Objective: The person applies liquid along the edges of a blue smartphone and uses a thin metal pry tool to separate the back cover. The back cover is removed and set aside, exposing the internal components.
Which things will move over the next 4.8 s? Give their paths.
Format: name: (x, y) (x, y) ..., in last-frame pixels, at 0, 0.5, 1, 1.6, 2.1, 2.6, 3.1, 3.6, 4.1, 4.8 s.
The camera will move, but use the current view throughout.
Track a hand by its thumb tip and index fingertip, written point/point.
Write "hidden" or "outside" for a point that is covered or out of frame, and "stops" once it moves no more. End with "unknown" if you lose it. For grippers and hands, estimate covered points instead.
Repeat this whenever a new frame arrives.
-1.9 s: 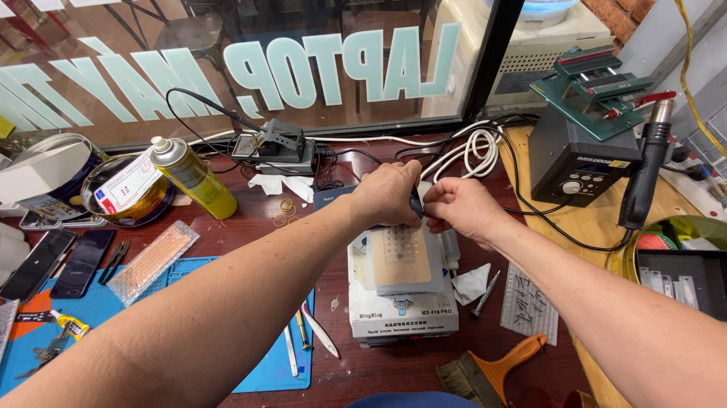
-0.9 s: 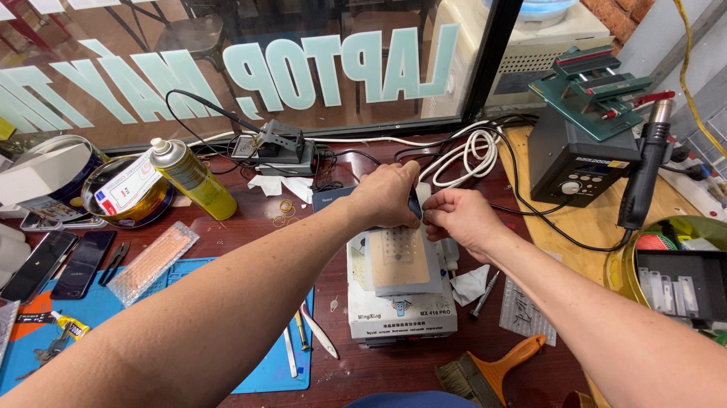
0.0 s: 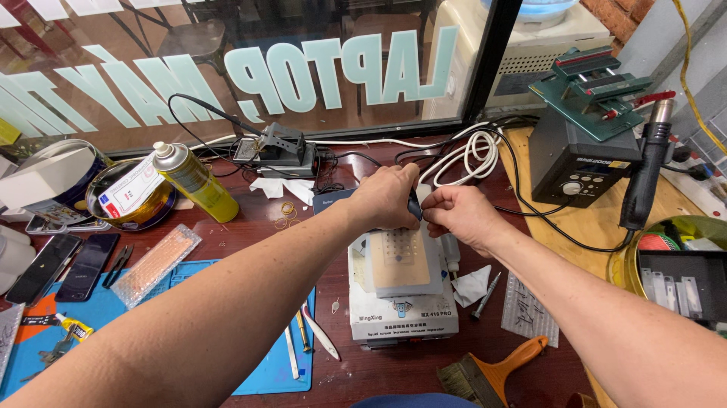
blue smartphone: (346, 199) (347, 200) (347, 199) (387, 206) (394, 206) (396, 214) (392, 212) (393, 212) (394, 212) (391, 220)
thin metal pry blade: (420, 209) (422, 215) (423, 218) (434, 157) (415, 143) (414, 142) (416, 148) (420, 151) (422, 160) (414, 174)
left hand: (414, 230)/(409, 189) (413, 229)/(408, 189) (416, 228)/(410, 186) (413, 154)/(408, 149) (413, 160)/(392, 145) (428, 181)/(405, 144) (426, 182)/(397, 148) (427, 184)/(398, 147) (430, 185)/(398, 150) (418, 197)/(397, 162)
right hand: (424, 213)/(421, 211) (425, 217)/(423, 215) (425, 216)/(425, 215) (440, 163)/(439, 159) (426, 147)/(420, 142) (424, 147)/(418, 142) (425, 154)/(419, 148) (425, 155)/(423, 150) (426, 162)/(426, 158) (418, 178)/(418, 173)

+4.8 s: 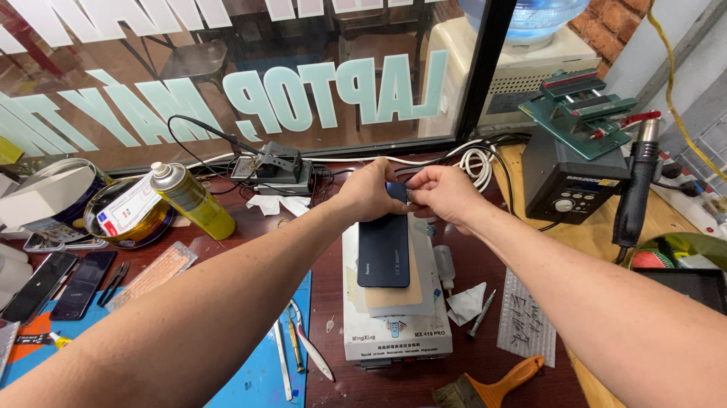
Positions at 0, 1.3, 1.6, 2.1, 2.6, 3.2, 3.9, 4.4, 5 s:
thin metal pry blade: (407, 192) (408, 200) (410, 196) (409, 194) (406, 196) (406, 198) (406, 201) (407, 202) (407, 207)
left hand: (410, 214)/(389, 180) (406, 259)/(389, 197) stops
right hand: (411, 195)/(410, 190) (410, 203)/(409, 199) (412, 198)/(412, 198) (415, 188)/(414, 187) (407, 200)/(406, 199) (408, 202)/(406, 200) (406, 205)/(405, 204) stops

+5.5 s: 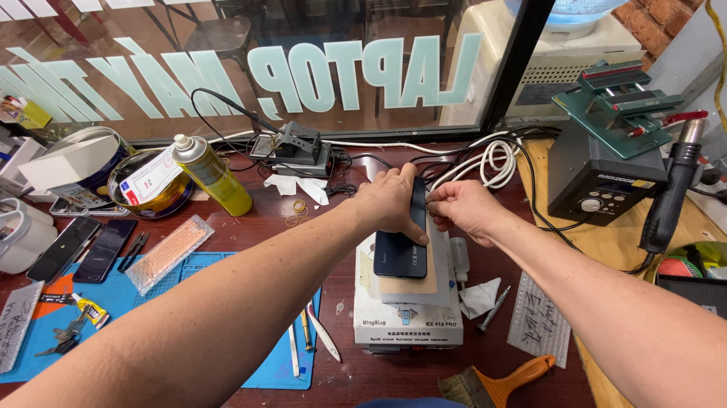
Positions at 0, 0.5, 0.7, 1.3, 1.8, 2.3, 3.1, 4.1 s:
thin metal pry blade: (426, 202) (426, 205) (427, 205) (425, 205) (424, 210) (427, 215) (429, 205) (424, 224)
left hand: (424, 249)/(410, 180) (423, 247)/(410, 178) (423, 247)/(409, 179) (422, 246)/(406, 178) (422, 248)/(405, 180) (422, 249)/(404, 182) (420, 225)/(407, 173) (416, 184)/(403, 166)
right hand: (428, 207)/(425, 205) (429, 211)/(427, 208) (429, 210)/(427, 208) (429, 209)/(426, 207) (428, 212)/(425, 210) (430, 221)/(426, 218) (432, 207)/(429, 207) (427, 228)/(425, 227)

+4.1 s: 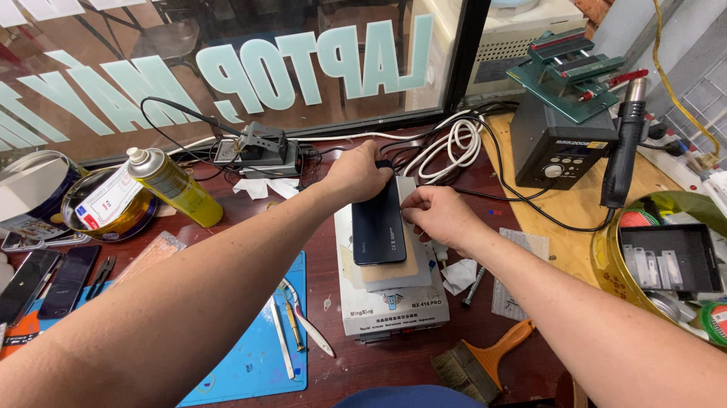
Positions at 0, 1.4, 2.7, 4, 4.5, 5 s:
blue smartphone: (377, 216) (371, 217) (367, 226) (368, 229) (368, 229) (365, 235)
thin metal pry blade: (401, 211) (406, 212) (407, 222) (408, 243) (407, 253) (398, 252)
left hand: (388, 172)/(374, 156) (401, 263)/(386, 215) (402, 266)/(385, 216) (401, 266)/(383, 217) (397, 266)/(385, 214) (348, 227)/(406, 224)
right hand: (404, 214)/(403, 214) (405, 208)/(408, 212) (408, 219)/(412, 222) (411, 242)/(415, 244) (409, 251)/(414, 256) (401, 251)/(402, 253)

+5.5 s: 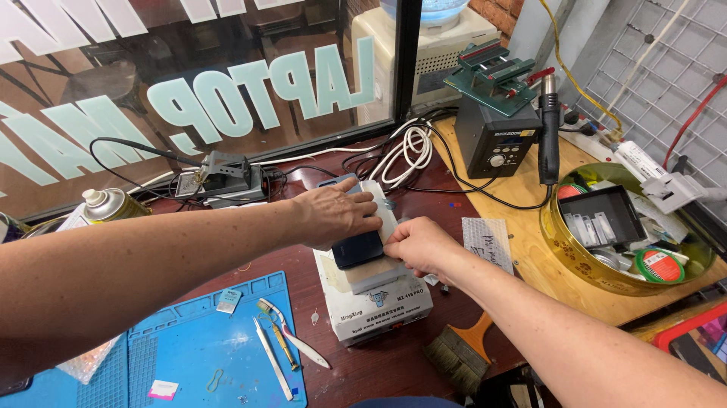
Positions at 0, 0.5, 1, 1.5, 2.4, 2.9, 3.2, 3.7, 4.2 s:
blue phone back cover: hidden (351, 226) (282, 102) (292, 225) (306, 247) (283, 253) (261, 232) (231, 250) (214, 267)
thin metal pry blade: (383, 252) (384, 247) (387, 246) (390, 247) (393, 248) (387, 206) hidden hidden hidden
left hand: (343, 235)/(367, 228) (327, 239)/(358, 214) (310, 139)/(289, 112) (289, 219)/(298, 210) (297, 247)/(304, 233) (268, 256)/(275, 245) (253, 246)/(251, 226) (195, 263)/(215, 246) (191, 279)/(215, 259)
right hand: (386, 251)/(389, 255) (386, 244)/(389, 248) (389, 246)/(391, 248) (393, 247)/(397, 251) (397, 247)/(400, 251) (391, 211)/(392, 216) (341, 217)/(329, 231) (261, 244)/(265, 254) (246, 251)/(249, 251)

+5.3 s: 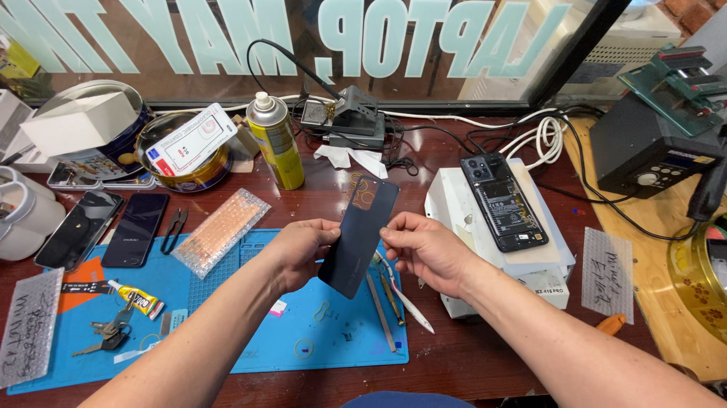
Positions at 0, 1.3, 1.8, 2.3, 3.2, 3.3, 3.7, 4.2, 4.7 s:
blue smartphone: (504, 202) (504, 202) (504, 202) (504, 202) (499, 191) (500, 190) (496, 190) (533, 178) (516, 203)
blue phone back cover: (359, 236) (303, 252) (293, 253) stops
left hand: (337, 228)/(349, 230) (300, 246)/(300, 243) (339, 260)/(341, 260) (341, 261)/(341, 261) (476, 218)/(486, 219) (487, 225)/(492, 223) (502, 250)/(487, 222) (490, 253)/(469, 221) (488, 248)/(476, 222)
right hand: (385, 230)/(389, 236) (365, 213)/(359, 207) (366, 231)/(360, 230) (365, 252)/(369, 251) (482, 216)/(516, 175) (485, 213)/(516, 171) (484, 213)/(514, 170) (520, 186)/(539, 160) (493, 223)/(533, 187)

